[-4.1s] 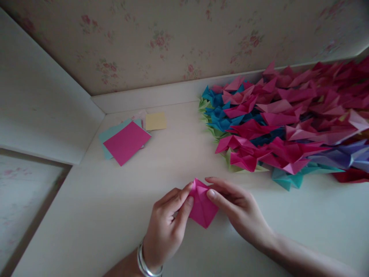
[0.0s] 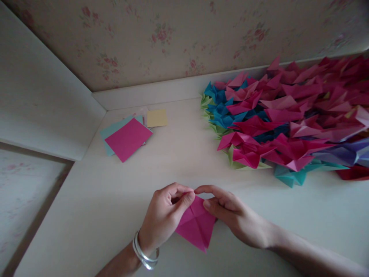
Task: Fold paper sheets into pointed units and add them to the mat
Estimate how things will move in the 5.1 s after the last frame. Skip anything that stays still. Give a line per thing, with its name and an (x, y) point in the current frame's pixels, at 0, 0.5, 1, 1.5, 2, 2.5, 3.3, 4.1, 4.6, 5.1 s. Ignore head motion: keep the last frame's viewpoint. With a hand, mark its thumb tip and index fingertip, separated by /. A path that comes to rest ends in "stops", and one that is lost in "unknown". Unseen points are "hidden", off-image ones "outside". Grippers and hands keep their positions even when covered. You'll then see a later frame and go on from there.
pink folded paper unit: (197, 222) (206, 195) (203, 200) (202, 205) (204, 204) (205, 205) (209, 203) (208, 195) (205, 197) (200, 202)
left hand: (195, 193)/(196, 196) (192, 195)/(199, 189) (188, 194)/(197, 191) (205, 212)/(203, 214) (195, 196)/(204, 195) (197, 197)/(203, 192) (198, 205)/(205, 207) (199, 194)/(205, 200) (201, 199)/(202, 201) (198, 196)/(199, 208)
right hand: (203, 200)/(193, 193) (213, 182)/(207, 182) (217, 220)/(199, 196) (209, 206)/(223, 227) (215, 197)/(211, 207) (215, 199)/(200, 196) (213, 193)/(209, 185) (205, 201)/(204, 174) (206, 201)/(205, 208) (201, 205)/(208, 227)

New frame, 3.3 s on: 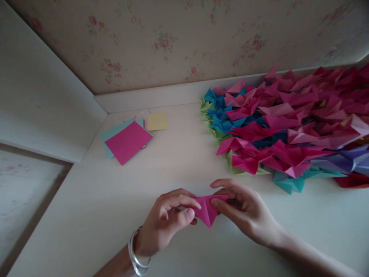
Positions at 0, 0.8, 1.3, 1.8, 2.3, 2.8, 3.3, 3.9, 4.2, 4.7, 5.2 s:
pink folded paper unit: (208, 209) (207, 201) (204, 202) (198, 207) (200, 208) (201, 215) (204, 226) (205, 227) (201, 220) (198, 208) (200, 208)
left hand: (197, 210)/(204, 213) (198, 200)/(204, 205) (199, 205)/(201, 207) (197, 202)/(198, 214) (196, 199)/(195, 217) (195, 205)/(204, 207) (197, 208)/(204, 213) (197, 209)/(205, 217) (195, 204)/(204, 209) (197, 207)/(204, 194) (191, 209)/(207, 191)
right hand: (211, 199)/(208, 191) (204, 206)/(203, 179) (204, 207)/(204, 214) (200, 210)/(206, 234) (202, 204)/(212, 224) (207, 206)/(213, 228) (210, 213)/(212, 237) (210, 216)/(214, 240) (209, 215)/(208, 229) (205, 202)/(210, 207) (211, 212)/(199, 202)

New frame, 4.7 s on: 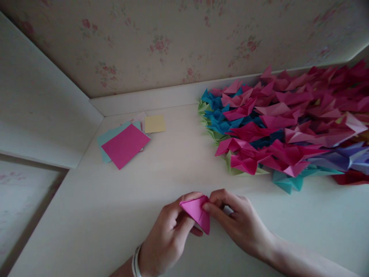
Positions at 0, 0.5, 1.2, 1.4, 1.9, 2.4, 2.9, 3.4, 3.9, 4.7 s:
pink folded paper unit: (198, 212) (200, 212) (208, 230) (209, 233) (202, 227) (203, 213) (209, 207) (204, 205) (200, 206) (206, 206)
left hand: (197, 211)/(204, 196) (191, 213)/(207, 194) (202, 211)/(201, 208) (203, 212)/(198, 211) (198, 207)/(194, 199) (197, 208)/(205, 195) (200, 219)/(209, 202) (199, 213)/(203, 202) (195, 213)/(203, 202) (196, 212)/(207, 206)
right hand: (205, 205)/(210, 210) (211, 215)/(199, 205) (210, 216)/(200, 214) (212, 219)/(199, 217) (212, 219)/(198, 226) (213, 217)/(193, 208) (219, 207)/(210, 206) (215, 209)/(207, 208) (213, 211)/(205, 210) (216, 215)/(210, 212)

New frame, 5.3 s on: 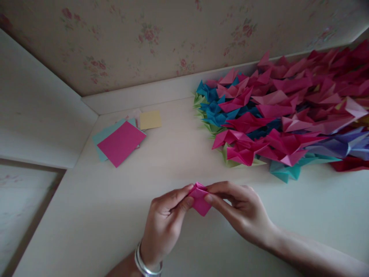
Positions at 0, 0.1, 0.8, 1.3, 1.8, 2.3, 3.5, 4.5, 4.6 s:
pink folded paper unit: (200, 199) (200, 200) (200, 207) (198, 210) (194, 214) (193, 206) (199, 203) (198, 197) (198, 197)
left hand: (192, 200)/(197, 184) (193, 198)/(201, 187) (195, 195)/(201, 197) (195, 194)/(198, 196) (190, 191)/(193, 205) (188, 188)/(191, 195) (195, 201)/(203, 210) (191, 201)/(198, 202) (191, 201)/(199, 200)
right hand: (205, 197)/(204, 198) (205, 195)/(207, 196) (202, 196)/(202, 201) (203, 201)/(201, 207) (196, 201)/(196, 204) (200, 197)/(197, 198) (205, 201)/(196, 204) (204, 200)/(200, 207) (205, 198)/(202, 206)

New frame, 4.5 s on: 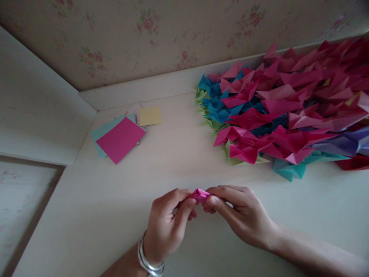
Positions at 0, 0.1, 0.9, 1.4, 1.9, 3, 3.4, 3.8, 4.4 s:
pink folded paper unit: (199, 195) (199, 195) (199, 205) (199, 195) (198, 194) (196, 188) (197, 192) (197, 193) (198, 186)
left hand: (193, 200)/(199, 200) (192, 200)/(200, 199) (196, 200)/(200, 203) (196, 195)/(200, 214) (190, 192)/(200, 188) (181, 189)/(183, 188) (187, 196)/(190, 192) (183, 188)/(187, 189) (184, 189)/(190, 187)
right hand: (206, 199)/(201, 206) (206, 197)/(204, 205) (199, 205)/(199, 220) (199, 200)/(198, 211) (201, 193)/(200, 209) (210, 193)/(197, 181) (204, 195)/(199, 196) (205, 190)/(200, 194) (206, 186)/(201, 191)

